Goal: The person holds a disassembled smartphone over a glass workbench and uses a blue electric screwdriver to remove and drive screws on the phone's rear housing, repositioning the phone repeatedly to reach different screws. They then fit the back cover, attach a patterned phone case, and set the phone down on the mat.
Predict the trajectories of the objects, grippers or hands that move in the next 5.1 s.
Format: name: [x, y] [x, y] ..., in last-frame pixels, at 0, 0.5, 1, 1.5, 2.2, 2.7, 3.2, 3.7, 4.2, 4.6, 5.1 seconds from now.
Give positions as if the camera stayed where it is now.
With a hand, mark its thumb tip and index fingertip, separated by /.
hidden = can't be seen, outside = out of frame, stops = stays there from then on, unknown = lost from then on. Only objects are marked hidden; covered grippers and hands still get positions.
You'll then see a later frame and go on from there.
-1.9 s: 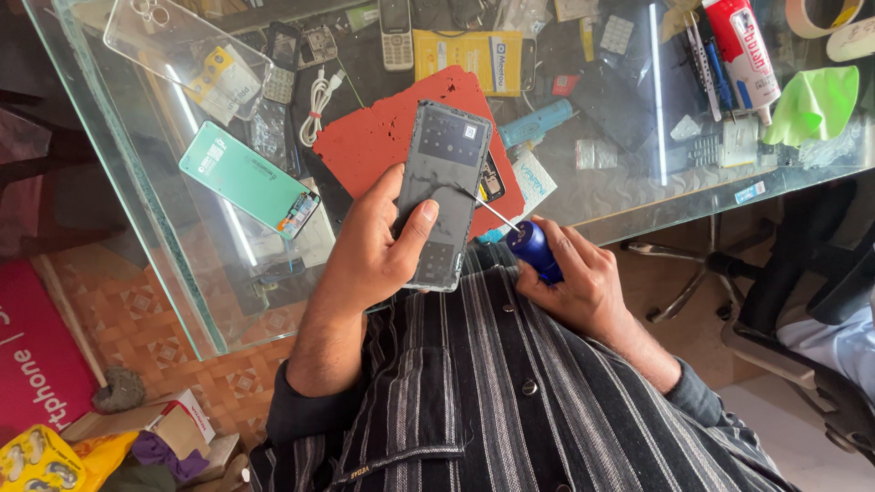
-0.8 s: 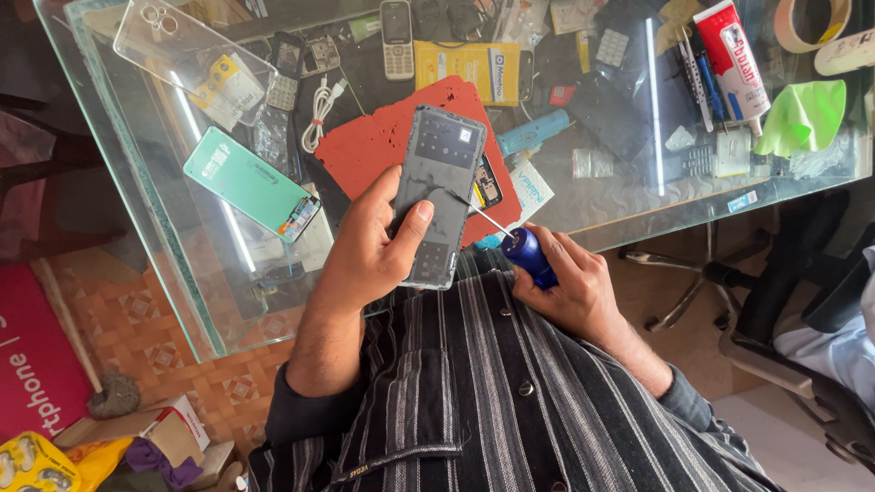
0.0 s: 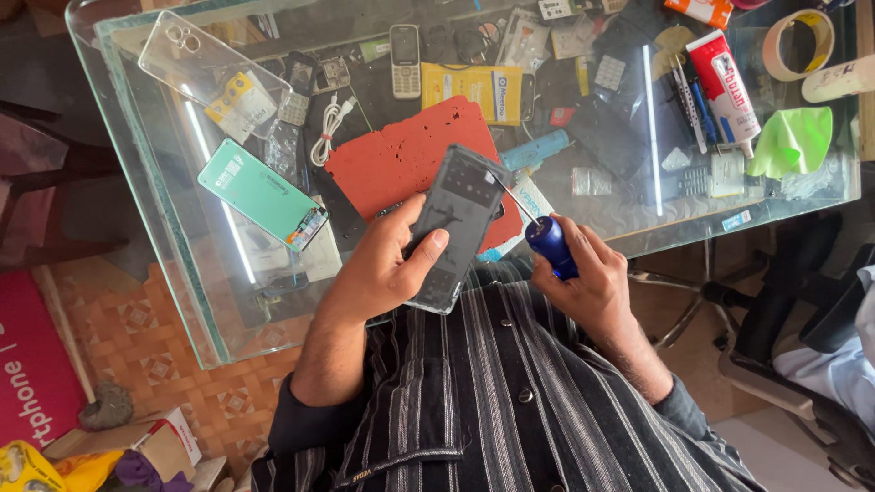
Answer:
dark phone back cover: [453, 228] [465, 241] [471, 249] [447, 201] [457, 205] [426, 167] [400, 138] [370, 145] [365, 149] [380, 154] [378, 154]
blue electric screwdriver: [550, 245] [530, 255] [545, 243] [568, 235] [527, 236] [543, 236] [496, 272] [489, 278] [494, 279] stops
left hand: [445, 235]/[457, 212] [459, 245]/[454, 255] [464, 255]/[466, 260] [440, 201]/[434, 178] [428, 185]/[419, 179] [424, 193]/[420, 188] [374, 146]/[436, 128] [278, 203]/[401, 103] [279, 209]/[388, 114] [291, 210]/[416, 135] [291, 209]/[399, 121]
right hand: [540, 256]/[554, 214] [522, 269]/[535, 222] [539, 253]/[554, 212] [571, 224]/[556, 201] [525, 233]/[514, 208] [566, 227]/[525, 201] [498, 294]/[496, 248] [488, 298]/[492, 251] stops

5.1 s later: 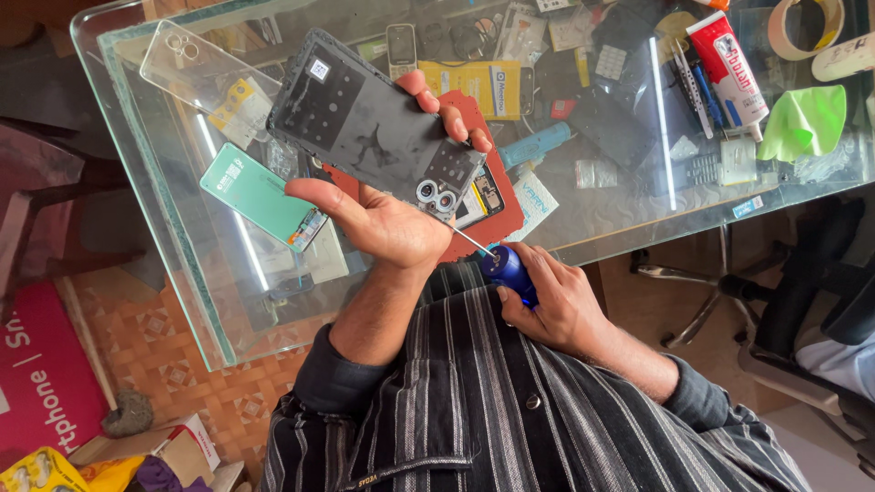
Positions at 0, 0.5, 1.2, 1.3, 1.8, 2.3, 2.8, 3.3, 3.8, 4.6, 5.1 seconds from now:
dark phone back cover: [375, 128] [389, 129] [412, 133] [405, 134] [468, 202] [474, 214] [480, 228] stops
blue electric screwdriver: [507, 272] [504, 268] [506, 263] [506, 265] [533, 244] [534, 246] [535, 249] [539, 245] [540, 239] stops
left hand: [282, 193]/[396, 91] [295, 187]/[439, 104] [321, 188]/[453, 108] [321, 174]/[452, 115] [478, 207]/[487, 166] [484, 215]/[490, 223] [490, 225]/[500, 231] [488, 227]/[503, 216] [486, 225]/[504, 211] [486, 229]/[504, 193] [484, 230]/[492, 165]
right hand: [505, 291]/[509, 242] [503, 286]/[507, 234] [501, 284]/[506, 230] [504, 286]/[508, 232] [531, 263]/[543, 199] [532, 263]/[546, 199] [533, 266]/[545, 202] [536, 260]/[550, 195] [536, 257]/[551, 192] [546, 254]/[560, 188] [544, 255]/[560, 189]

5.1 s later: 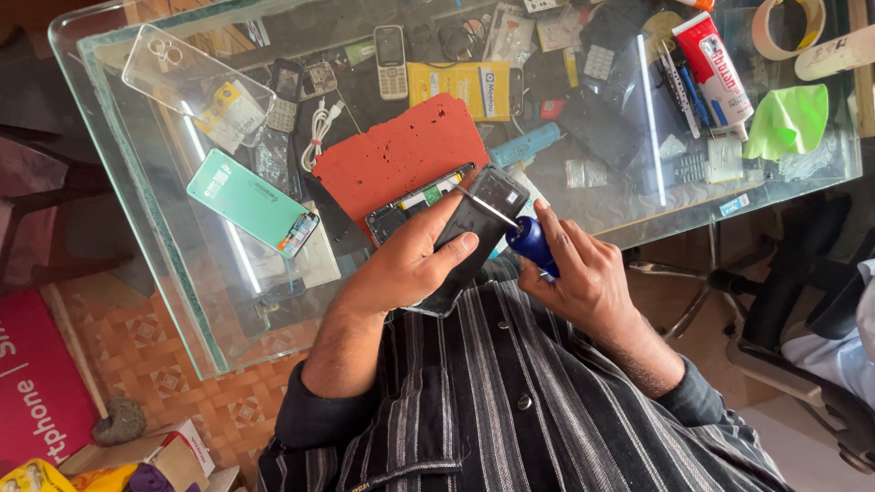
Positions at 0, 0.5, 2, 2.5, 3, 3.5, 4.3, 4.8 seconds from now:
dark phone back cover: [466, 239] [463, 246] [447, 250] [447, 244] [432, 232] [417, 185] [429, 216] [425, 212]
blue electric screwdriver: [530, 243] [537, 244] [535, 239] [538, 237] [570, 215] [530, 235] [536, 228] [530, 232]
left hand: [472, 236]/[479, 172] [473, 245]/[493, 188] [456, 250]/[475, 187] [452, 245]/[468, 188] [437, 227]/[453, 163] [424, 171]/[422, 136] [440, 204]/[442, 171] [436, 199]/[438, 166]
right hand: [531, 259]/[545, 195] [535, 258]/[549, 196] [529, 254]/[545, 192] [535, 251]/[551, 188] [559, 228]/[581, 170] [526, 247]/[534, 204] [530, 243]/[537, 196] [521, 248]/[527, 206]

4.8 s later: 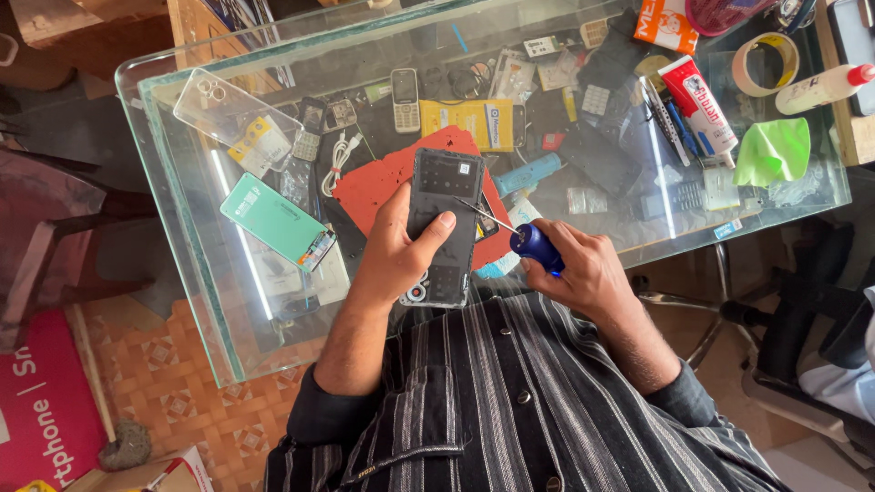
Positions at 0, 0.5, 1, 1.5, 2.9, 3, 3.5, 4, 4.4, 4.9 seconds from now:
dark phone back cover: [440, 227] [443, 233] [443, 234] [430, 221] [419, 223] [424, 228] [429, 233] [437, 245] stops
blue electric screwdriver: [536, 247] [543, 249] [544, 251] [535, 248] [526, 275] [525, 281] [522, 292] stops
left hand: [450, 215]/[452, 187] [451, 222]/[455, 194] [449, 224]/[451, 193] [440, 212]/[422, 189] [423, 208]/[416, 175] [427, 211]/[418, 180] [433, 221]/[428, 186] [439, 235]/[438, 200] stops
right hand: [528, 262]/[532, 224] [538, 264]/[542, 231] [538, 265]/[543, 233] [555, 266]/[523, 214] [528, 293]/[524, 250] [527, 298]/[521, 254] [523, 306]/[519, 265] stops

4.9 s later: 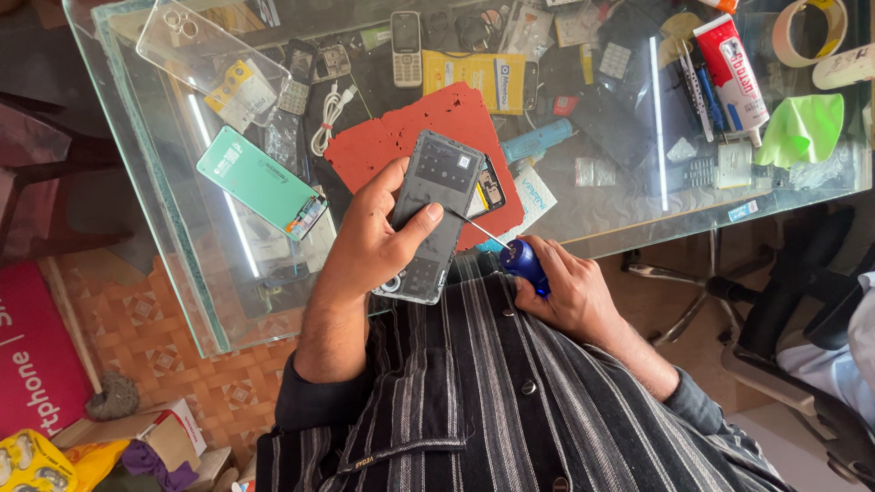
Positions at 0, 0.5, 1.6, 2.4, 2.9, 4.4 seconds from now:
dark phone back cover: [429, 217] [417, 210] [437, 188] stops
blue electric screwdriver: [522, 264] [521, 269] [500, 220] [605, 221] [547, 231] [545, 272]
silver metal tweezers: [699, 85] [699, 85] [699, 85] [697, 109] [593, 184] [622, 174]
left hand: [437, 208]/[440, 169] [425, 203]/[426, 160] [510, 174]/[515, 158] [619, 176]/[623, 189] [571, 203]/[565, 210] [575, 216]/[580, 247]
right hand: [522, 279]/[527, 235] [521, 283]/[524, 238] [520, 246]/[522, 193] [701, 138]/[707, 117] [603, 186]/[587, 187] [627, 173]/[622, 190]

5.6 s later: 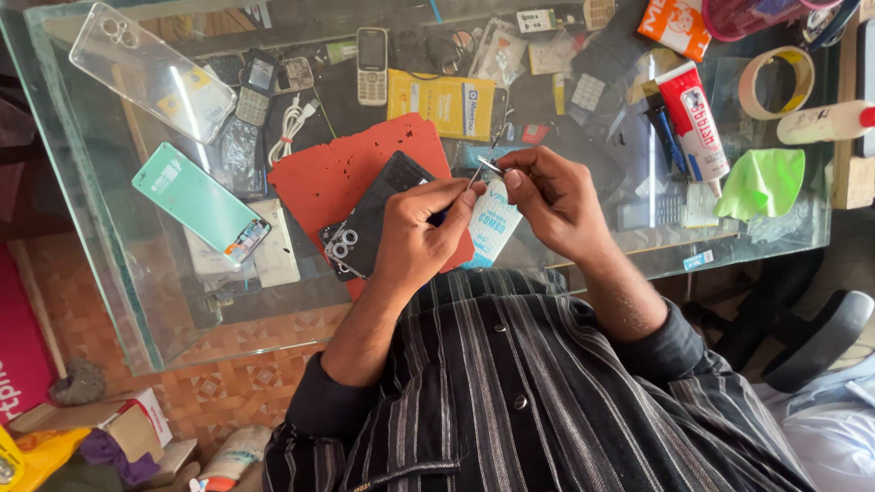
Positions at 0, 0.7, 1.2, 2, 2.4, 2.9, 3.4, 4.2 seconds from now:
dark phone back cover: [379, 213] [379, 213] [379, 213] [379, 213] [389, 209] [387, 221] [399, 225] [415, 211]
blue electric screwdriver: [440, 216] [442, 233] [446, 249] [482, 247] [522, 236] [496, 263] [493, 256] [514, 245]
silver metal tweezers: [500, 172] [509, 176] [604, 125] [618, 156] stops
left hand: [473, 194]/[477, 185] [475, 207]/[480, 195] [475, 227]/[479, 220] [456, 192]/[465, 182] [414, 207]/[374, 176] [373, 194]/[356, 170] [388, 199]/[371, 168] [421, 196]/[391, 154]
right hand: [514, 178]/[505, 171] [517, 184]/[514, 180] [606, 130]/[601, 141] [483, 257]/[476, 212] [520, 225]/[503, 204] [497, 279]/[492, 226] [495, 272]/[491, 220] [508, 263]/[514, 201]

